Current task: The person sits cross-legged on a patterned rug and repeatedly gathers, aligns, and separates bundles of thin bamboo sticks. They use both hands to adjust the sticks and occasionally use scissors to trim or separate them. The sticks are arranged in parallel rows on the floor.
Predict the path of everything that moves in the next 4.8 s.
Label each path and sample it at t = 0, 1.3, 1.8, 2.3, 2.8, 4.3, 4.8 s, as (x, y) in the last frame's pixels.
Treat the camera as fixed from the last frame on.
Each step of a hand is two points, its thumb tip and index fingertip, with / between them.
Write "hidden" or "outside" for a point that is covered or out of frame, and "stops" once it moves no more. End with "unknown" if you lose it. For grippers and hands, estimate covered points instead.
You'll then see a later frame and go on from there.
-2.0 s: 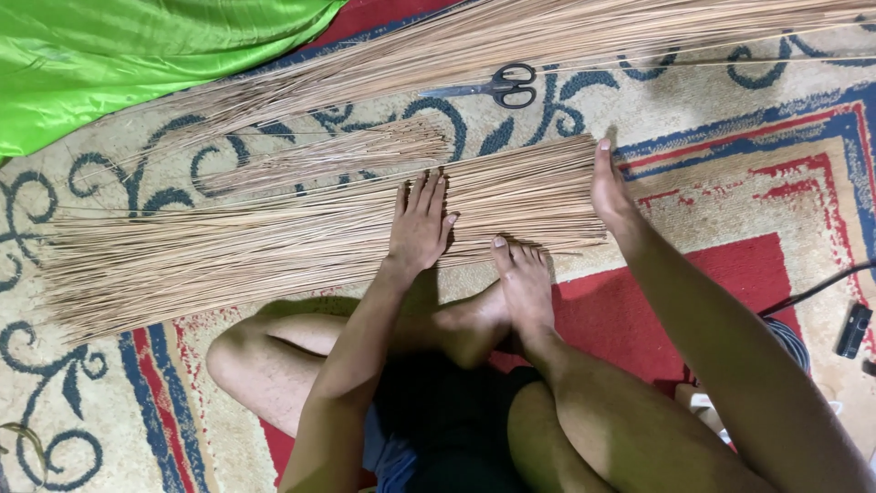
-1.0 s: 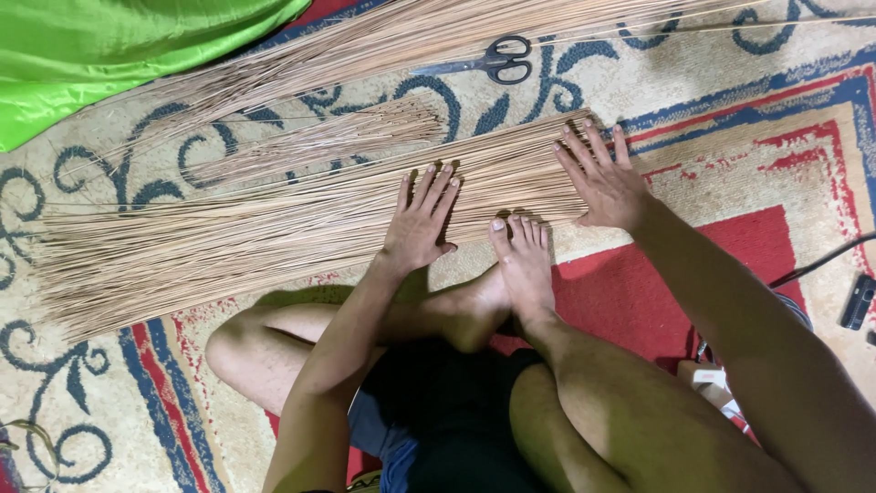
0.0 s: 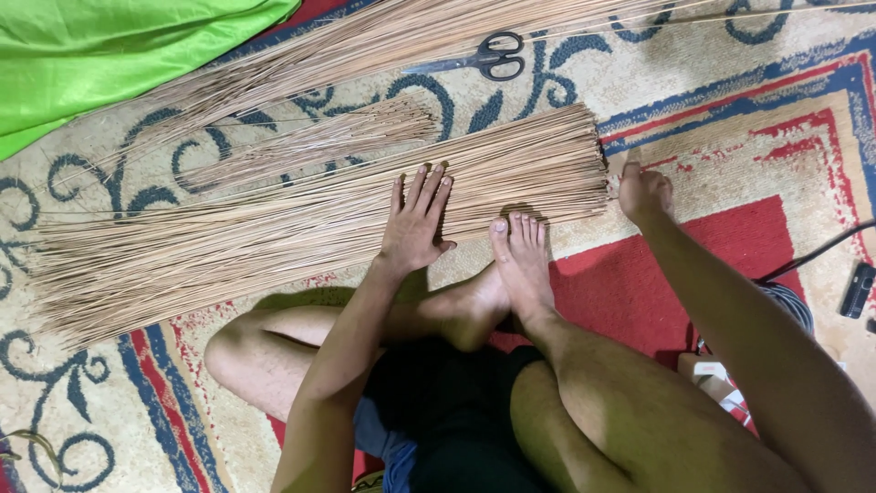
right hand: (624, 180)/(627, 198) (603, 211)/(609, 204) (591, 215)/(594, 213) (595, 216)/(595, 212) (589, 201)/(591, 200) (646, 154)/(623, 170) (642, 150)/(627, 152)

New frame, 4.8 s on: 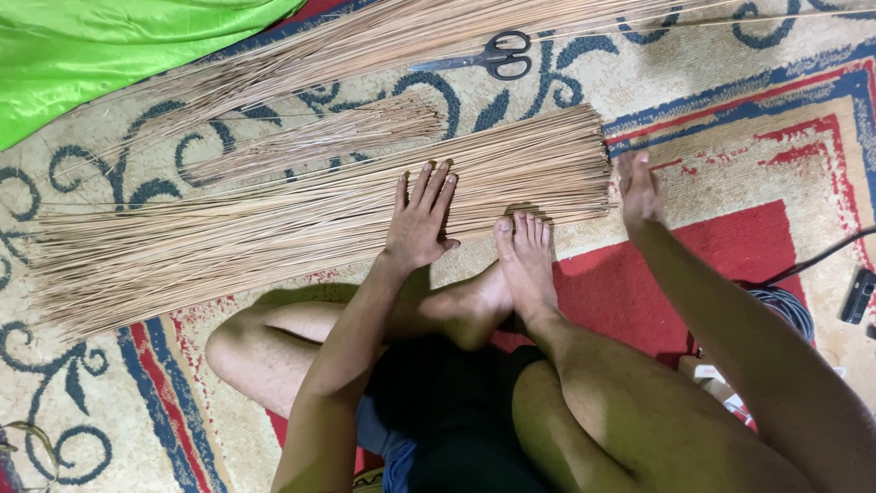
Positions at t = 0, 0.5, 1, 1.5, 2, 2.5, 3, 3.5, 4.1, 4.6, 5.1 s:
right hand: (647, 151)/(631, 153) (654, 150)/(618, 176) (652, 133)/(620, 162) (633, 115)/(612, 144) (613, 127)/(605, 151) (597, 169)/(592, 162) (599, 165)/(600, 164) (627, 138)/(616, 143) (609, 116)/(613, 127) (490, 108)/(496, 86) (472, 86)/(468, 47)

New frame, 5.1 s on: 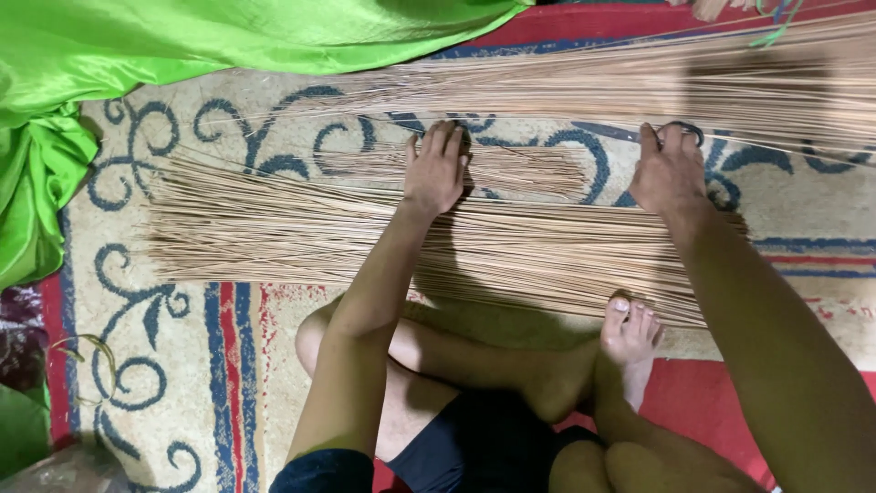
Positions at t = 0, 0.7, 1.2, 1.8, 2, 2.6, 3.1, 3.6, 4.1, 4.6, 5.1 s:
long thin bamboo strands: hidden hidden (570, 125) (598, 165) (603, 194) (612, 216) (607, 225) (576, 219) (544, 231) (476, 217) (478, 215)
left hand: (468, 161)/(462, 132) (456, 127)/(455, 121) (458, 113)/(455, 116) (457, 200)/(456, 200) (444, 222)/(442, 219) (532, 231)/(532, 228) (564, 245)/(561, 241) (503, 226)/(501, 225) (583, 250)/(580, 249) (561, 244)/(555, 242) (606, 246)/(604, 248)
right hand: (638, 166)/(647, 127) (641, 157)/(648, 142) (593, 164)/(605, 144) (535, 188)/(539, 177) (578, 203)/(584, 196) (598, 225)/(600, 220) (625, 233)/(626, 230) (680, 230)/(685, 227) (613, 248)/(613, 241) (651, 244)/(650, 239) (705, 245)/(704, 237)

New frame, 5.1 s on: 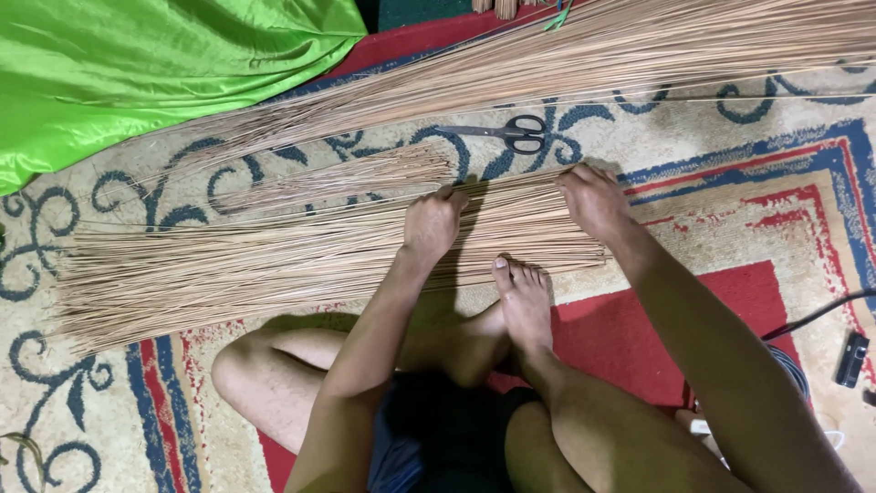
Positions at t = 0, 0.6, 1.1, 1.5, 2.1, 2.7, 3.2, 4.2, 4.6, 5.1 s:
long thin bamboo strands: (356, 210) (360, 218) (360, 218) (359, 219) (358, 231) (359, 206) (360, 195) (342, 215) (344, 216) (367, 221)
left hand: (464, 206)/(465, 209) (481, 205)/(480, 206) (480, 206)/(478, 207) (479, 207)/(477, 208) (482, 213)/(475, 209) (454, 197)/(475, 159) (463, 193)/(470, 178) (465, 188)/(469, 193) (469, 191)/(472, 196) (468, 206)/(474, 213)
right hand: (561, 191)/(558, 185) (597, 188)/(591, 176) (599, 185)/(593, 175) (599, 185)/(594, 173) (591, 182)/(583, 173) (590, 178)/(588, 173) (595, 171)/(593, 163) (587, 161)/(598, 151) (588, 162)/(599, 151) (506, 208)/(501, 198)

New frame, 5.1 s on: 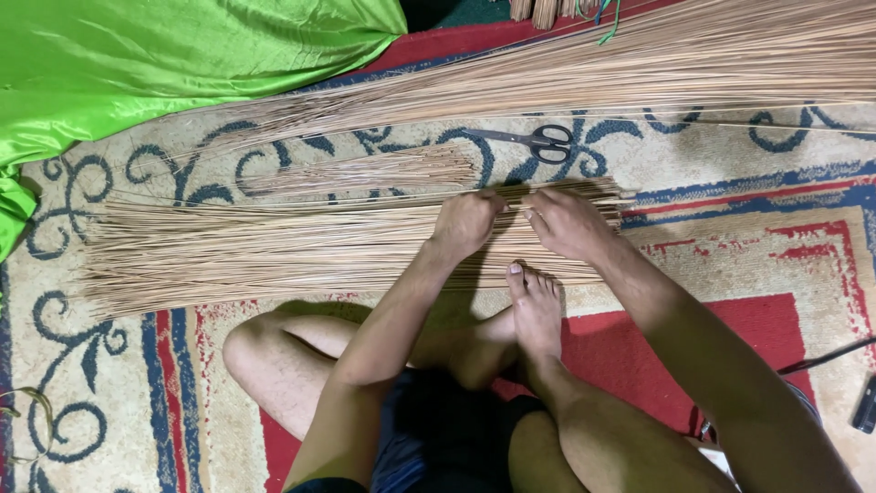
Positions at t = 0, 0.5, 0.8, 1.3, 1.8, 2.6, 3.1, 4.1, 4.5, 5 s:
long thin bamboo strands: (390, 216) (409, 210) (447, 214) (502, 214) (581, 210) (606, 227) (633, 232) (604, 241) (601, 239) (579, 235)
left hand: (491, 211)/(496, 218) (468, 220)/(472, 221) (483, 224)/(486, 225) (483, 227)/(485, 227) (452, 224)/(457, 222) (485, 229)/(486, 232) (468, 234)/(470, 235) (431, 248)/(425, 233) (393, 217)/(392, 200) (388, 221)/(393, 209)
right hand: (528, 216)/(524, 206) (545, 224)/(540, 219) (521, 224)/(515, 222) (518, 226)/(514, 220) (545, 223)/(545, 217) (518, 234)/(513, 230) (544, 237)/(541, 240) (499, 233)/(492, 236) (501, 231)/(496, 236) (544, 170)/(553, 148)

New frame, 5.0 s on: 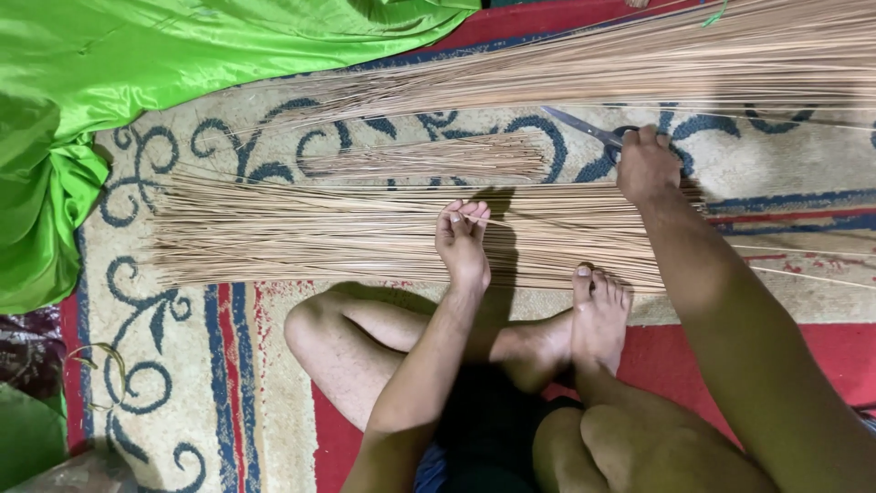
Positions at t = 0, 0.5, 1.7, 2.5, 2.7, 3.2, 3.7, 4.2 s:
black-handled scissors: (610, 138) (596, 143) (483, 184) (481, 177) (480, 176) (469, 179) (495, 149) (609, 143)
long thin bamboo strands: (664, 246) (654, 249) (594, 246) (594, 248) (593, 248) (590, 249) (594, 247) (606, 249)
left hand: (451, 216)/(458, 203) (458, 209)/(467, 199) (472, 191)/(484, 187) (480, 192)/(492, 193) (479, 193)/(492, 194) (480, 194)/(492, 192) (477, 201)/(486, 186) (478, 207)/(487, 194)
right hand: (619, 167)/(632, 143) (617, 167)/(625, 151) (497, 198)/(531, 198) (496, 198)/(534, 182) (497, 197)/(533, 179) (495, 186)/(522, 177) (512, 171)/(545, 163) (632, 160)/(642, 149)

